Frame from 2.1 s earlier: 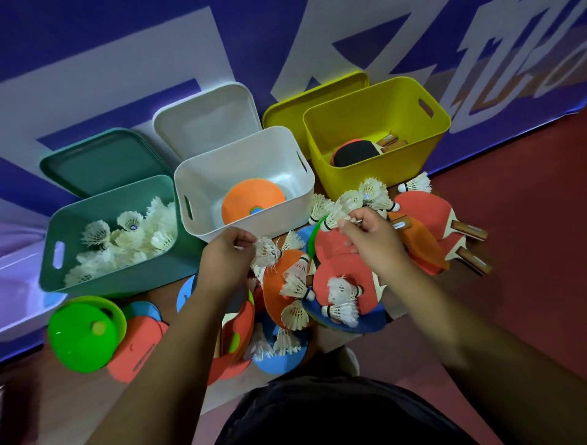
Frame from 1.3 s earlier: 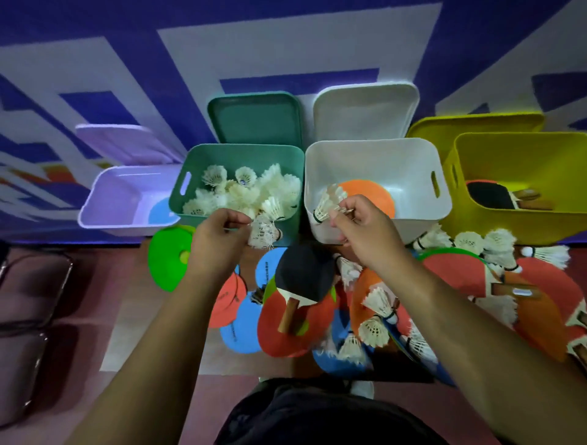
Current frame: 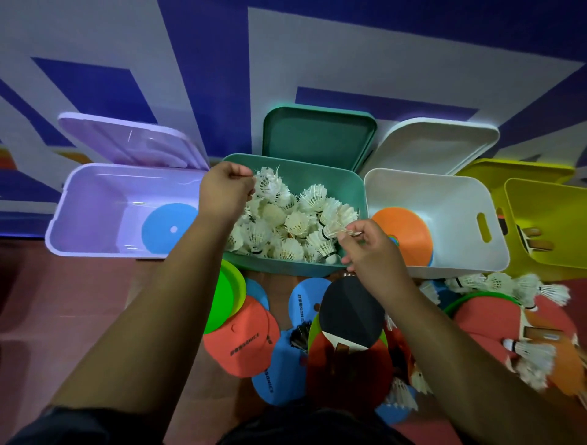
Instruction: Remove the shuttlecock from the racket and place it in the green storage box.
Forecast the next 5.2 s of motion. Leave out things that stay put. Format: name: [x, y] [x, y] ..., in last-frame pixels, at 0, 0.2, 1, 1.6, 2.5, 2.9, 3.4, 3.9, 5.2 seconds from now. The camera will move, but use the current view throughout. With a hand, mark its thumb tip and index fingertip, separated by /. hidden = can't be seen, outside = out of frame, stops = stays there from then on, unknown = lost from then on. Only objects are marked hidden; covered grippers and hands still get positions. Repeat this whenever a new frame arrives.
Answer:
white feather shuttlecock: [338, 221] [336, 215] [311, 200] [361, 232] hidden hidden hidden hidden hidden
cream feather shuttlecock: [421, 379] [421, 379] [421, 379] [421, 379] [430, 382] [450, 352] [452, 354] [373, 318] hidden
white feather shuttlecock: [498, 381] [498, 381] [498, 381] [498, 381] [498, 381] [488, 380] [474, 362] [431, 313] hidden
left hand: [249, 182]/[250, 178] [251, 177]/[252, 170] [247, 214]/[249, 214] [354, 286]/[357, 287] [443, 399]/[434, 399] [466, 371]/[455, 363] [465, 371]/[465, 379] [383, 341]/[380, 352] [316, 259]/[316, 262]
right hand: [339, 231]/[344, 234] [337, 227]/[342, 228] [309, 207]/[310, 194] [437, 281]/[428, 282] [504, 395]/[498, 391] [491, 391]/[486, 365] [468, 367]/[479, 363] [438, 312]/[430, 290] [408, 260]/[406, 247]

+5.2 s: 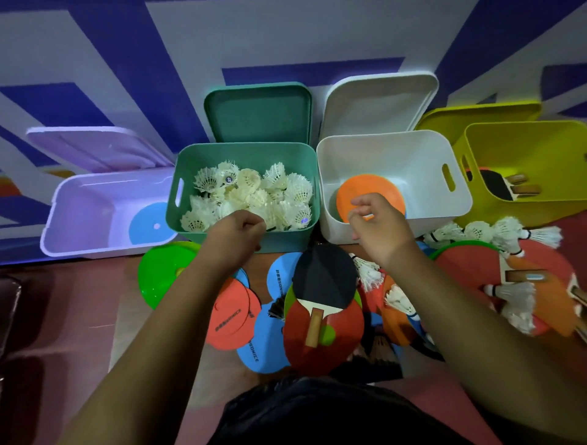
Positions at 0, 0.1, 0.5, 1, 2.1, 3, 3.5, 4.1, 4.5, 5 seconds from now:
white feather shuttlecock: [401, 301] [401, 301] [401, 301] [403, 302] [346, 275] [237, 249] [217, 216] [213, 205] hidden hidden
white feather shuttlecock: [451, 344] [451, 344] [451, 344] [451, 344] [403, 271] [304, 202] [282, 186] hidden hidden hidden
left hand: [261, 223]/[263, 227] [270, 228]/[274, 232] [373, 273]/[372, 283] [428, 318]/[421, 307] [355, 288]/[360, 284] [219, 257]/[212, 245] [194, 220]/[187, 209] [192, 203]/[183, 189] [243, 254]/[245, 248] [364, 329]/[364, 328]
right hand: [353, 213]/[351, 202] [370, 220]/[367, 212] [457, 259]/[448, 260] [479, 325]/[474, 323] [427, 269]/[426, 268] [327, 194]/[317, 188] [288, 180]/[282, 175] [306, 203]/[299, 202] [337, 236]/[328, 233] [384, 305]/[379, 312]

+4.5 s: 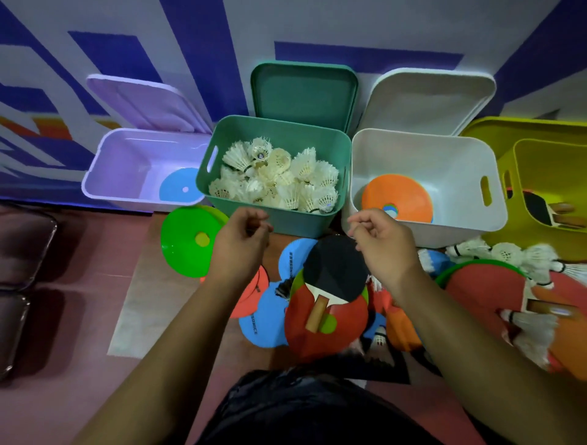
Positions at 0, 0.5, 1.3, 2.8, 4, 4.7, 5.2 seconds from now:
white feather shuttlecock: [352, 344] [352, 344] [356, 356] [271, 229] hidden hidden hidden
white feather shuttlecock: [379, 348] [379, 348] [373, 353] [328, 217] hidden hidden hidden
left hand: [262, 226]/[265, 220] [367, 323]/[367, 322] [374, 378]/[363, 328] [260, 246]/[264, 230] [223, 184]/[227, 174] [288, 215]/[296, 208] [408, 250]/[415, 250]
right hand: [357, 227]/[349, 221] [391, 306]/[385, 311] [401, 368]/[388, 358] [351, 226]/[347, 224] [286, 166]/[293, 162] [381, 222]/[369, 215] [503, 287]/[492, 279]

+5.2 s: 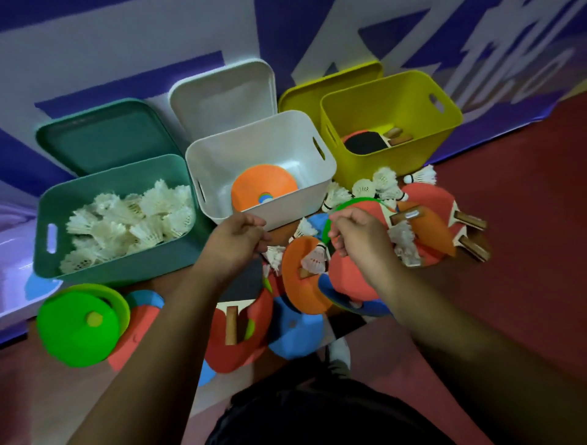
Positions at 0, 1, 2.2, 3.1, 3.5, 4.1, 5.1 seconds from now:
white plastic shuttlecock: [315, 260] [321, 256] [339, 232] [227, 252] [151, 258] [82, 250] [73, 235]
white feather shuttlecock: [408, 254] [408, 254] [409, 244] [278, 241] [211, 229] [172, 224] hidden
left hand: [255, 230]/[262, 227] [320, 282]/[319, 260] [346, 240]/[342, 230] [218, 269]/[225, 262] [129, 282]/[135, 270] [47, 275]/[54, 260] [117, 277]/[124, 269]
right hand: [340, 221]/[330, 220] [436, 246]/[431, 236] [419, 249]/[429, 256] [292, 241]/[291, 251] [222, 227]/[220, 237] [179, 216]/[179, 226] [199, 231]/[189, 239]

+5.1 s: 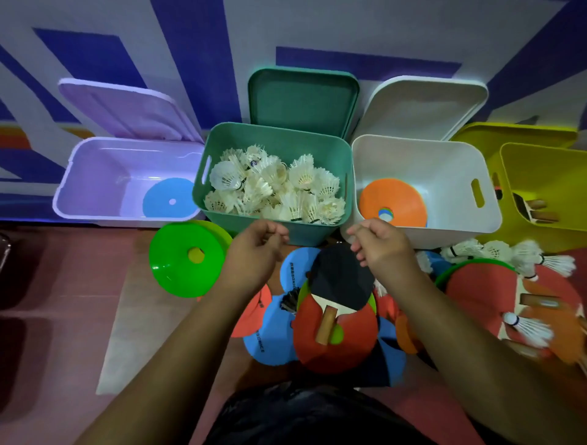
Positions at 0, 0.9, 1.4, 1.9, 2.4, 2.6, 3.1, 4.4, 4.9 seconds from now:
white feather shuttlecock: hidden hidden [369, 286] [370, 285] [379, 305] [382, 298] [356, 299] [345, 255] [297, 207]
pair of white feather shuttlecocks: [387, 275] [387, 275] [382, 271] [376, 269] [376, 277] [374, 279] [370, 281] [394, 243] [352, 176]
left hand: [273, 241]/[284, 237] [397, 320]/[393, 295] [374, 308]/[370, 295] [374, 303]/[369, 290] [387, 303]/[393, 297] [386, 295]/[397, 289] [357, 308]/[370, 298] [351, 268]/[367, 258] [292, 207]/[305, 193]
right hand: [358, 231]/[348, 235] [419, 274]/[411, 275] [392, 280]/[392, 267] [381, 272]/[388, 275] [401, 275]/[392, 276] [396, 278]/[389, 279] [388, 270]/[385, 275] [417, 247]/[415, 247] [370, 186]/[359, 179]

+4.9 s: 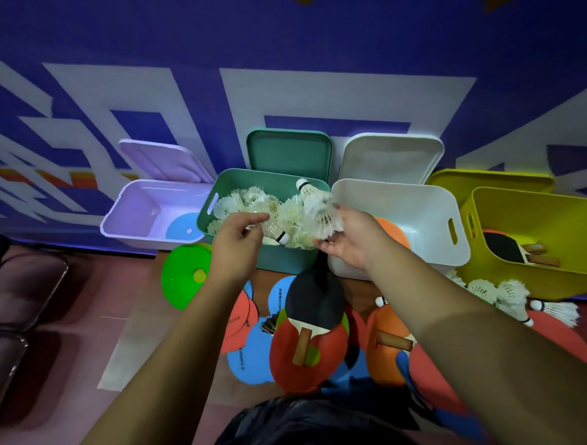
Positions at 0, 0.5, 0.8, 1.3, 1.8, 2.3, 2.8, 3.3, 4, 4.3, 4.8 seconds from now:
white feather shuttlecock: [275, 232] [257, 217] [260, 210] [268, 197] [280, 193] stops
pair of white feather shuttlecocks: [319, 208] [295, 224] [283, 231] [303, 212] [326, 185] [309, 199] stops
white feather shuttlecock: hidden hidden hidden hidden hidden hidden hidden [327, 276] [321, 286] [314, 281] [270, 235]
black table tennis paddle: [315, 302] [315, 302] [315, 302] [315, 302] [315, 302] [315, 302] [316, 293] [304, 291] [261, 316] [262, 318] [256, 319]
left hand: [257, 226]/[267, 215] [233, 205]/[241, 196] [235, 199]/[243, 190] [241, 190]/[249, 180] [252, 201]/[257, 192] [270, 236]/[281, 234] [342, 322]/[350, 308] [331, 313]/[331, 300] [279, 316]/[276, 301] [285, 304]/[282, 294] [262, 279]/[262, 279]
right hand: [328, 214]/[320, 209] [311, 205]/[308, 206] [276, 227]/[288, 220] [307, 205]/[310, 205] [331, 189]/[331, 188] [343, 225]/[336, 220] [375, 279]/[370, 278] [361, 286]/[358, 286] [327, 290]/[325, 288] [321, 285]/[320, 286] [285, 236]/[283, 237]

